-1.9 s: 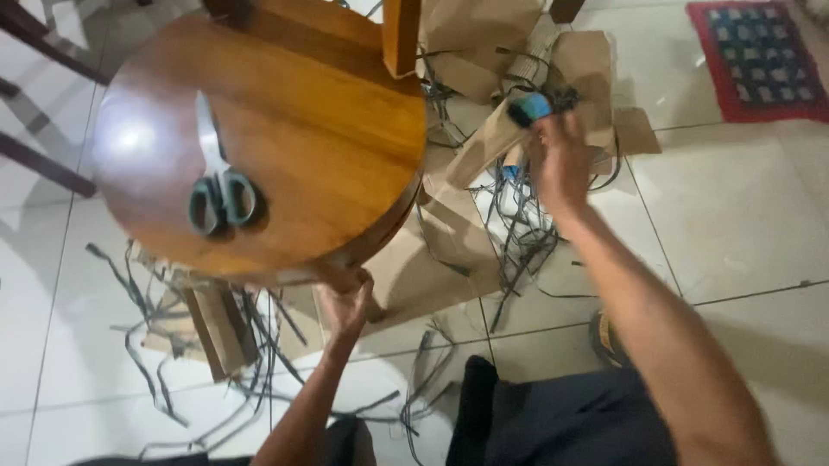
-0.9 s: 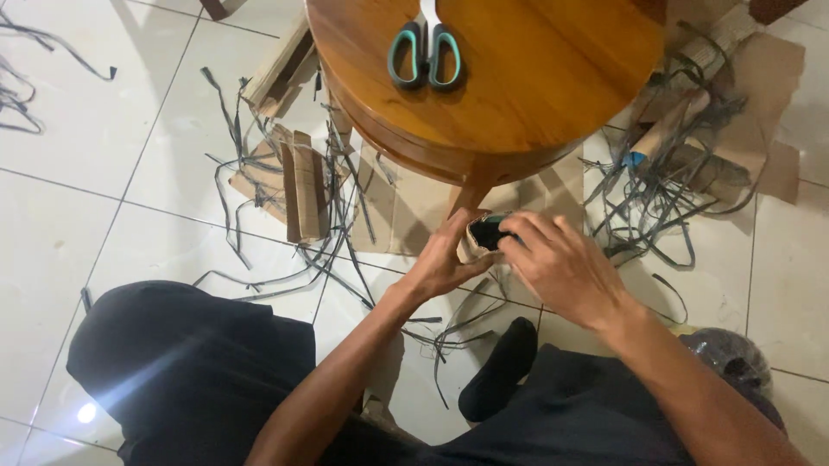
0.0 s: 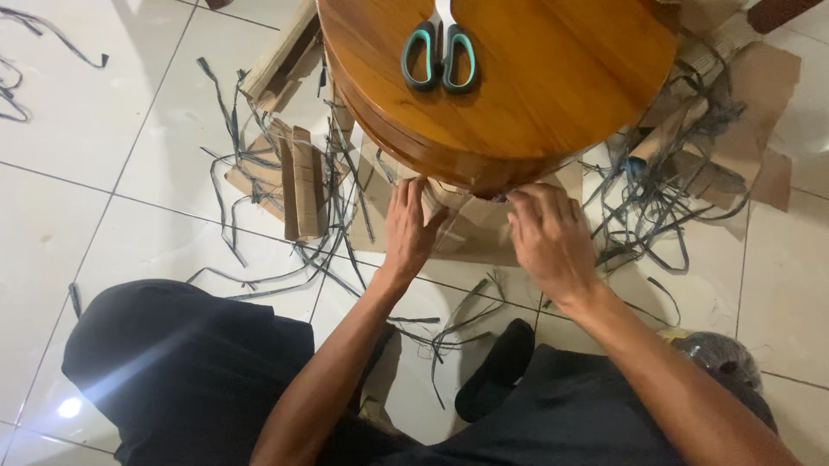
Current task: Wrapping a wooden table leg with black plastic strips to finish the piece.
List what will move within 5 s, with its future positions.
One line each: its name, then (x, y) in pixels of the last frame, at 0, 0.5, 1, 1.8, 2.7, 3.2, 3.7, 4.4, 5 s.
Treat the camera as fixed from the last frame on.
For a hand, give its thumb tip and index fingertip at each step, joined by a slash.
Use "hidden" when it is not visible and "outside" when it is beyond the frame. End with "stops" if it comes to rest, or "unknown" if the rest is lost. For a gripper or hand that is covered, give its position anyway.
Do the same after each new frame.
folded brown cardboard sleeve: (453, 214) (473, 216) (486, 204) (458, 198) (448, 194) (474, 206) (487, 210) (487, 221) (487, 221)
short black plastic strip: hidden hidden hidden hidden (426, 317) (387, 191) (435, 187) (486, 201) (493, 196)
left hand: (450, 215)/(430, 176) (448, 210)/(446, 173) (492, 214)/(469, 176) (425, 214)/(413, 194) (438, 303)/(431, 301) (385, 195)/(384, 196) (447, 182)/(451, 178) (453, 179)/(455, 179) (421, 194)/(423, 200)
right hand: (513, 209)/(513, 194) (464, 212)/(471, 200) (456, 207)/(465, 186) (446, 218)/(452, 199) (445, 218)/(453, 192) (444, 210)/(452, 195) (444, 213)/(461, 184) (495, 200)/(495, 182) (512, 211)/(505, 209)

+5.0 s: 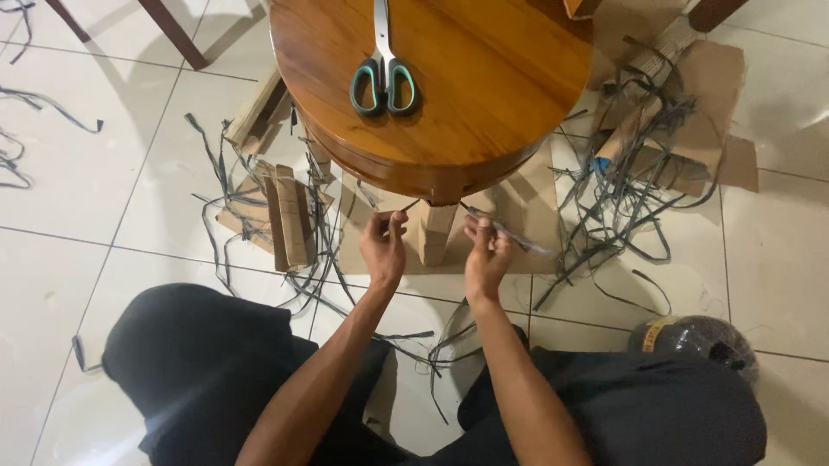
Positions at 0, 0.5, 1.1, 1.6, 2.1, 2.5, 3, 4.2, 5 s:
short black plastic strip: (464, 207) (430, 232) (432, 228) (445, 223) (440, 231) (443, 236) (447, 232) (442, 223) (441, 221)
left hand: (398, 212)/(401, 218) (421, 242)/(421, 240) (435, 247)/(410, 223) (442, 222)/(443, 200) (432, 237)/(434, 206) (441, 249)/(445, 251) (442, 224)/(435, 220) (438, 224)/(446, 235) (403, 209)/(404, 212)
right hand: (483, 219)/(477, 219) (438, 234)/(432, 228) (438, 230)/(427, 227) (449, 228)/(436, 234) (456, 224)/(449, 243) (456, 223)/(442, 228) (450, 235)/(450, 236) (452, 236)/(444, 232) (470, 226)/(459, 233)

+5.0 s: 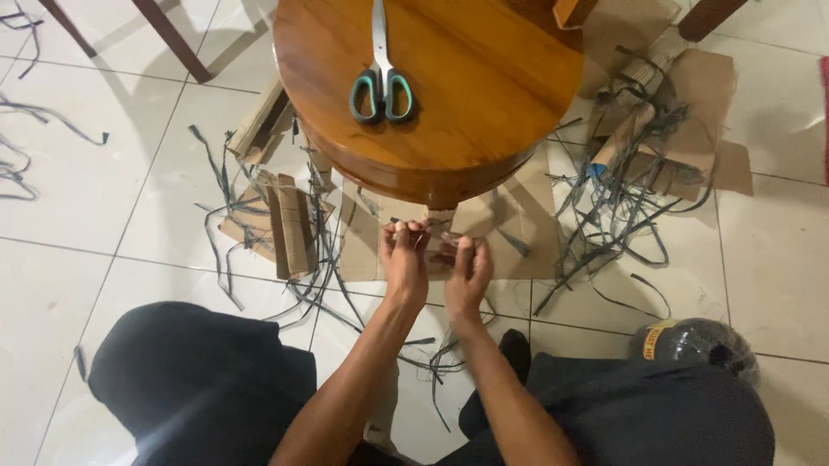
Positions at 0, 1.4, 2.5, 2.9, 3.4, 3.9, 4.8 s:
left hand: (397, 221)/(399, 225) (405, 218)/(408, 222) (432, 241)/(436, 249) (432, 242)/(434, 239) stops
right hand: (463, 238)/(452, 244) (458, 237)/(455, 234) (448, 249)/(442, 254) (451, 256)/(465, 245) (443, 253)/(439, 253) (441, 249)/(435, 250) (439, 244)/(437, 239)

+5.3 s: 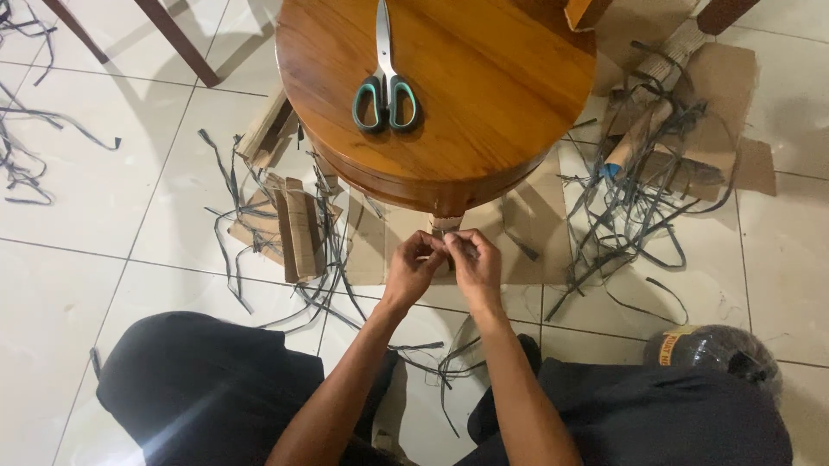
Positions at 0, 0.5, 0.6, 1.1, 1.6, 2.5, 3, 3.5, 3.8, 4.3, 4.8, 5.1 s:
short black plastic strip: (443, 233) (453, 231) (453, 229) (451, 230) (454, 229) (451, 228) (457, 229) (455, 229) (454, 230) (456, 231) stops
left hand: (445, 250)/(442, 250) (458, 254)/(460, 256) (453, 255)/(454, 257) (439, 253)/(441, 251) (459, 235)/(456, 248) (455, 231)/(458, 238) stops
right hand: (449, 236)/(447, 240) (482, 228)/(475, 231) (486, 225)/(477, 233) (479, 213)/(470, 210) (482, 214)/(476, 208) (468, 246)/(460, 256) (469, 229)/(466, 233) (468, 231)/(466, 233) (465, 232)/(466, 233) (467, 236)/(467, 231) (461, 246)/(461, 233) (467, 239)/(462, 229)

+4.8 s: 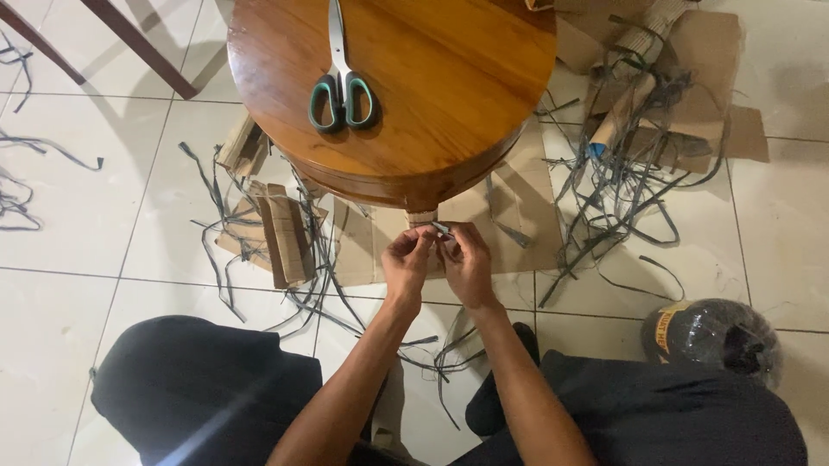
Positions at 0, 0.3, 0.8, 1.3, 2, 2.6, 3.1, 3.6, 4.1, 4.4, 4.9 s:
long black plastic strip: hidden hidden hidden hidden hidden hidden hidden hidden (335, 267) (356, 254) (402, 265)
left hand: (436, 228)/(436, 232) (430, 231)/(435, 232) (432, 238)/(434, 239) (435, 234)/(433, 237) (426, 233)/(428, 240) (399, 290)/(392, 284) (384, 256)/(369, 240) (361, 235)/(356, 234) (362, 283)/(351, 270) (379, 280)/(370, 264) (428, 295)/(425, 288)
right hand: (438, 240)/(436, 227) (443, 232)/(436, 223) (440, 230)/(438, 231) (442, 222)/(442, 235) (468, 217)/(463, 222) (455, 265)/(459, 273) (431, 311)/(425, 303) (426, 320)/(422, 310) (405, 312)/(402, 307) (411, 296)/(407, 293) (435, 270)/(429, 264)

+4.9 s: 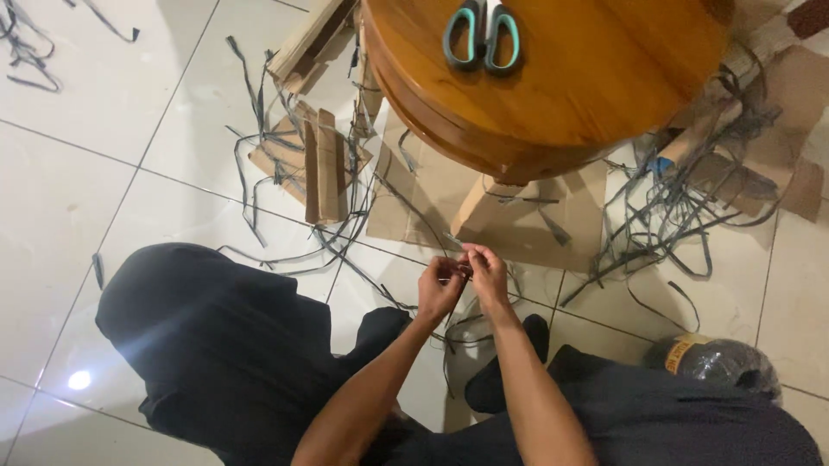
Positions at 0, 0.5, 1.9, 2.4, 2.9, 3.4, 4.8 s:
long black plastic strip: (438, 238) (434, 239) (460, 219) (475, 219) (479, 221) (478, 220) (486, 211)
left hand: (459, 275)/(457, 267) (441, 249)/(442, 244) (461, 218)/(468, 216) (476, 229)/(480, 226) (482, 236)/(483, 234) (491, 239)/(488, 240) (489, 220)/(484, 216)
right hand: (471, 252)/(466, 244) (528, 238)/(565, 236) (494, 228)/(497, 233) (496, 217)/(499, 214) (503, 218)/(493, 210) (472, 227)/(475, 208) (503, 226)/(497, 215)

